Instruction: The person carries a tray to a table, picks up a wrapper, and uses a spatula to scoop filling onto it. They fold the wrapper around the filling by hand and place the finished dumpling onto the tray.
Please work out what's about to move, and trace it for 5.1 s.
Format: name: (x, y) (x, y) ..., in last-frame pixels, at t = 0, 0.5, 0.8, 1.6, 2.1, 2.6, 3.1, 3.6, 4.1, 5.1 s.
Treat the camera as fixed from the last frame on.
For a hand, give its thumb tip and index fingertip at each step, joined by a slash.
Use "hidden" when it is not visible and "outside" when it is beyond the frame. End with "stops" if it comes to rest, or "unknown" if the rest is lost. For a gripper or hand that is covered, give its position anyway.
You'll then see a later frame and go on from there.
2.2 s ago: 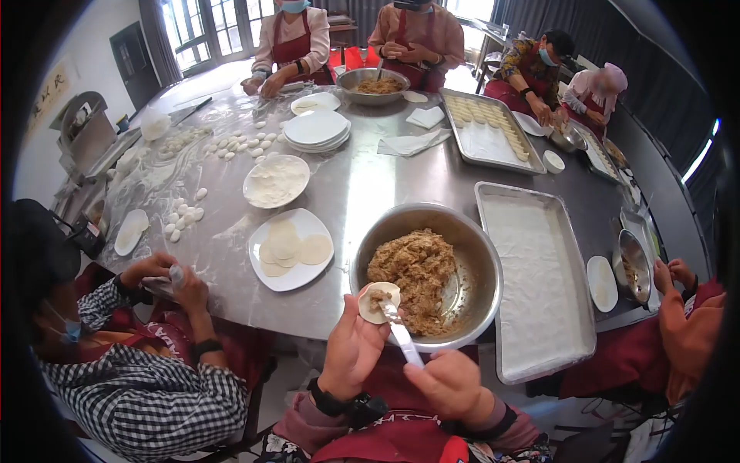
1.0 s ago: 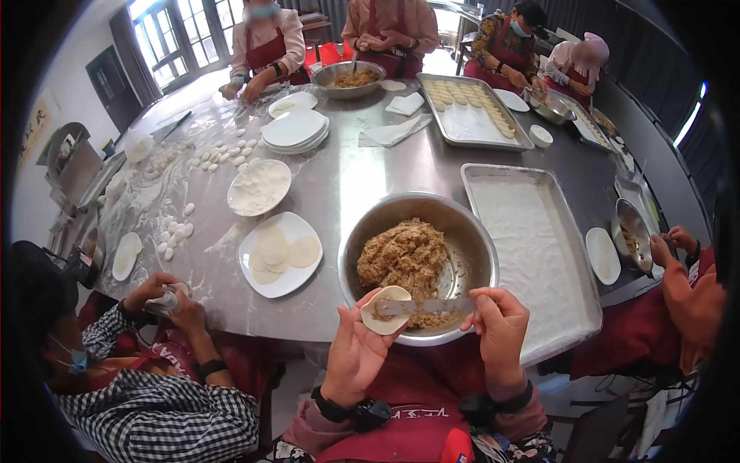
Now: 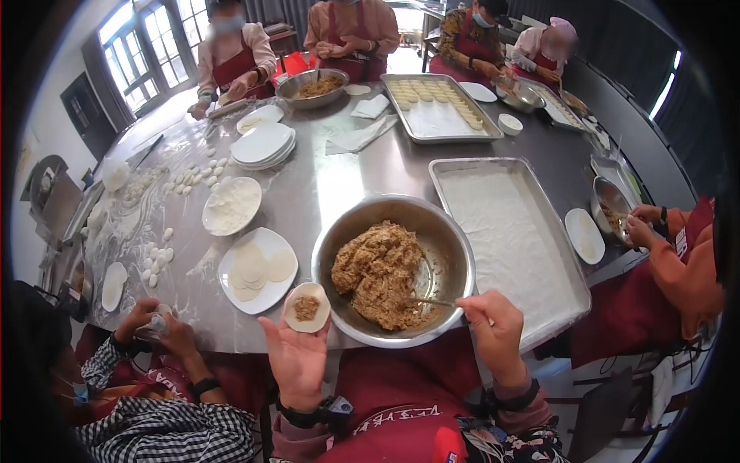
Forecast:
flat metal spatula: (439, 302) (419, 301) (443, 302) stops
round dumpling wrapper: (306, 308) (328, 316) (358, 321) (394, 336) (398, 334) (399, 335) (395, 340) (395, 337) (403, 340) (401, 343)
left hand: (260, 319)/(297, 294) (273, 324)/(316, 300) (301, 328)/(349, 301) (344, 330)/(385, 315) (358, 330)/(393, 315) (405, 353)/(397, 319) (393, 348)/(391, 325) (393, 353)/(387, 323) (402, 351)/(402, 326) (402, 350)/(404, 330)
right hand: (467, 307)/(463, 300) (435, 308)/(430, 304) (449, 315)/(454, 302) (415, 320)/(415, 313) (411, 360)/(409, 348) (411, 347)/(418, 340) (414, 340)/(420, 333) (413, 346)/(416, 330) (418, 344)/(423, 335) (420, 345)/(423, 339)

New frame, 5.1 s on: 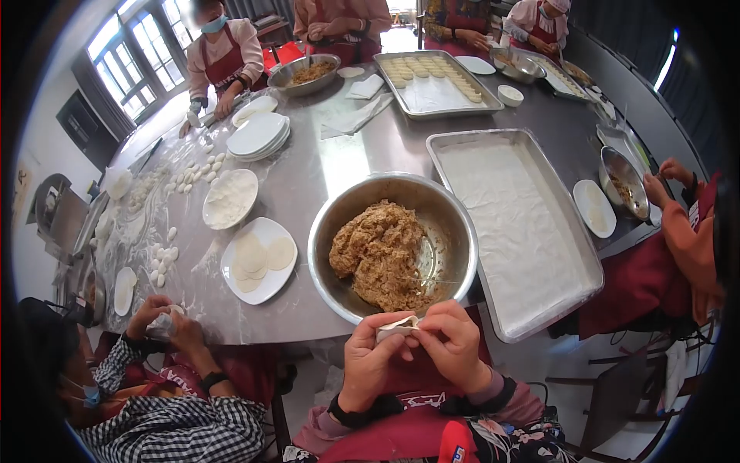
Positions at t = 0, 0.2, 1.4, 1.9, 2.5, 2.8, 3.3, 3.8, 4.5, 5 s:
round dumpling wrapper: (398, 328) (401, 328) (404, 333) (403, 328) (413, 329) stops
left hand: (399, 335)/(401, 313) (399, 335)/(400, 314) (404, 341)/(410, 320) (397, 332)/(391, 302) (412, 340)/(412, 311) (405, 334)/(403, 306) (415, 339)/(418, 315) (410, 332)/(413, 310) (413, 334)/(409, 302) (417, 339)/(416, 310)

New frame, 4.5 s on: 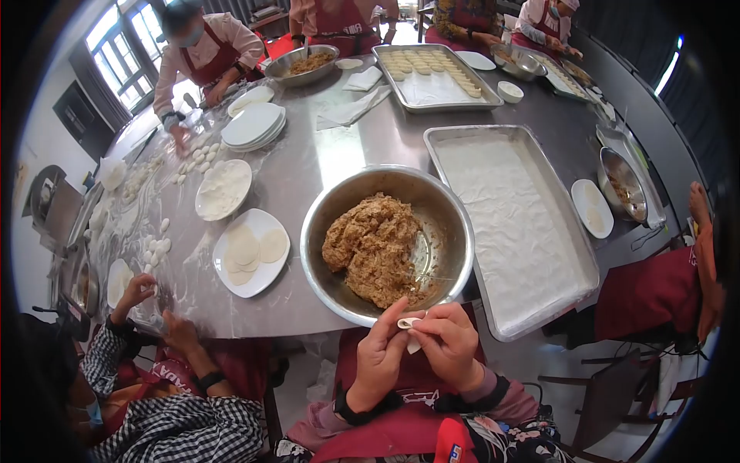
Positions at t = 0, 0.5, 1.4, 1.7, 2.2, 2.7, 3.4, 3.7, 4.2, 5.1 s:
round dumpling wrapper: (410, 329) (412, 329) (414, 330) (418, 329) (417, 332) (391, 338) (403, 352) (410, 339) (402, 339) (430, 331)
left hand: (408, 332)/(404, 300) (412, 337)/(411, 307) (411, 337)/(415, 310) (414, 339)/(413, 309) (417, 341)/(409, 307) (393, 343)/(378, 302) (401, 343)/(390, 309) (411, 348)/(410, 324) (413, 340)/(404, 319) (396, 329)/(428, 306)
right hand: (411, 330)/(417, 324) (412, 328)/(419, 321) (417, 332)/(422, 327) (421, 331)/(427, 323) (418, 330)/(422, 324) (407, 304)/(419, 301) (389, 348)/(377, 334) (397, 345)/(389, 333) (412, 337)/(405, 330) (440, 317)/(427, 301)

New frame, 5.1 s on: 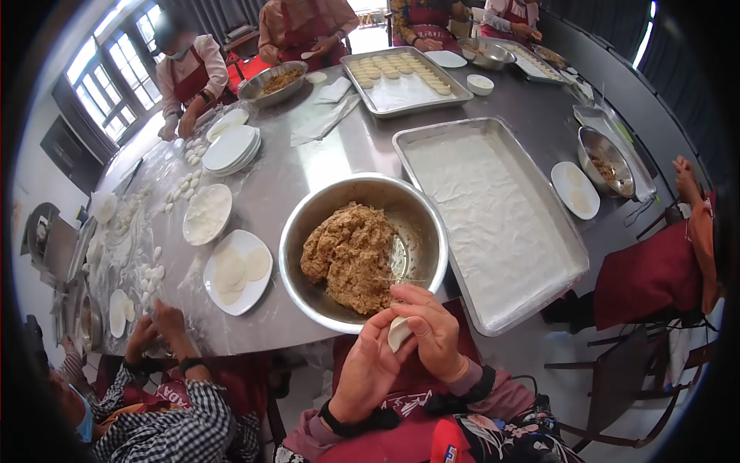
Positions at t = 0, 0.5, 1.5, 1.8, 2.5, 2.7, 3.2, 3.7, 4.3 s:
round dumpling wrapper: (400, 332) (389, 341) (392, 352) (394, 355) (409, 334) (419, 328) (431, 326) (445, 330) (505, 297)
left hand: (361, 333)/(398, 308) (355, 324)/(393, 311) (385, 326)/(410, 336) (386, 329)/(415, 334) (374, 313)/(417, 304) (376, 308)/(420, 296) (384, 308)/(433, 295) (401, 299)/(442, 283) (350, 305)/(380, 289)
right hand: (409, 318)/(395, 303) (390, 338)/(382, 319) (394, 364)/(388, 357) (400, 360)/(395, 353) (415, 333)/(408, 324) (424, 321)/(414, 310) (448, 314)/(431, 301) (448, 335)/(438, 307) (502, 303)/(502, 292)

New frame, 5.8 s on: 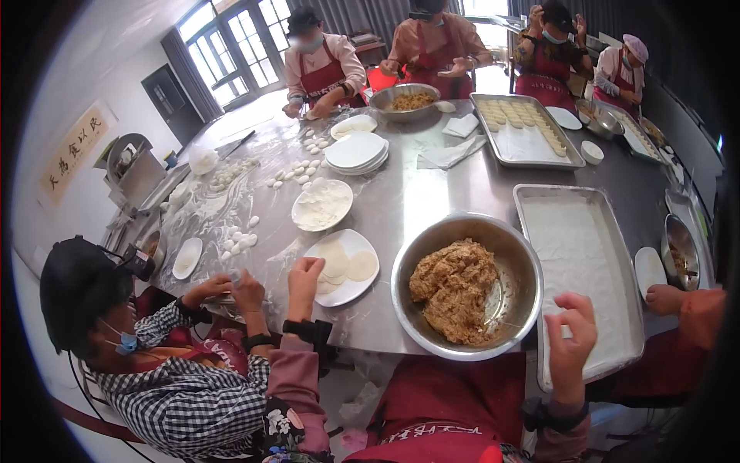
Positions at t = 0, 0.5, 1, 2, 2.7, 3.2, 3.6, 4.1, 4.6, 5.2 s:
flat metal spatula: (509, 325) (503, 325) (507, 326) (516, 322) (512, 328) (515, 330) (507, 333) (514, 326) (508, 324) (493, 313)
round dumpling wrapper: (361, 266) (361, 266) (361, 266) (376, 277) (359, 281) (325, 242) (310, 268) (333, 283) (336, 278) (357, 319)
left hand: (320, 262)/(319, 262) (331, 259)/(322, 249) (330, 260)/(322, 256) (381, 279)/(376, 261) (342, 271)/(346, 265) (282, 260)/(307, 245) (313, 264)/(314, 259) (331, 277)/(331, 271) (335, 277)/(331, 276) (349, 319)/(351, 310)
right hand: (550, 318)/(553, 319) (500, 339)/(503, 336) (528, 343)/(536, 327) (531, 349)/(535, 341) (531, 350)/(534, 340) (525, 346)/(535, 328) (525, 346)/(530, 333) (529, 342)/(534, 330) (519, 336)/(526, 317) (504, 318)/(503, 313)

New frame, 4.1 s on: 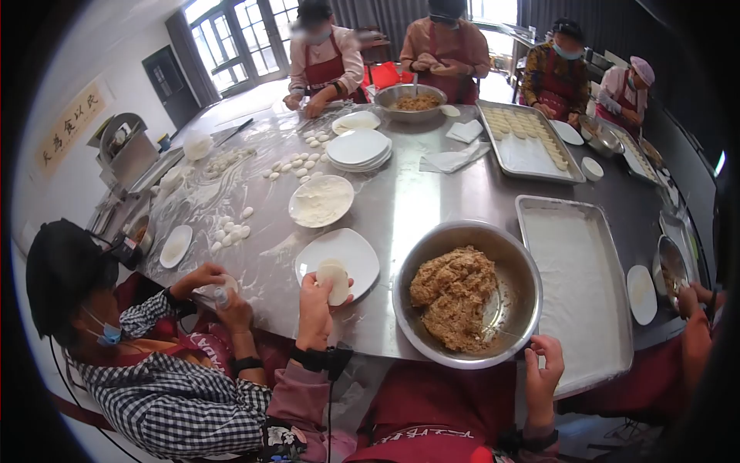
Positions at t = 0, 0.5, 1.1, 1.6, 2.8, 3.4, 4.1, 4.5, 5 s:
flat metal spatula: (513, 336) (511, 333) (500, 322) (515, 313) (498, 307) (456, 339) (485, 331) (518, 296) (488, 309)
round dumpling wrapper: (332, 284) (332, 279) (351, 322) (352, 324) (416, 299) (438, 311) (420, 314) (385, 319) (389, 322)
left hand: (331, 278)/(330, 270) (335, 278)/(331, 276) (347, 322)/(349, 312) (346, 329)/(350, 313) (384, 296)/(413, 283) (402, 303)/(444, 296) (379, 307)/(420, 298) (351, 316)/(382, 307) (357, 318)/(386, 308)
right hand: (529, 353)/(534, 341) (519, 346)/(527, 328) (509, 328)/(508, 324) (540, 311)/(530, 309) (523, 325)/(516, 315) (465, 384)/(458, 369) (528, 332)/(516, 328) (536, 311)/(532, 302) (502, 332)/(499, 321)

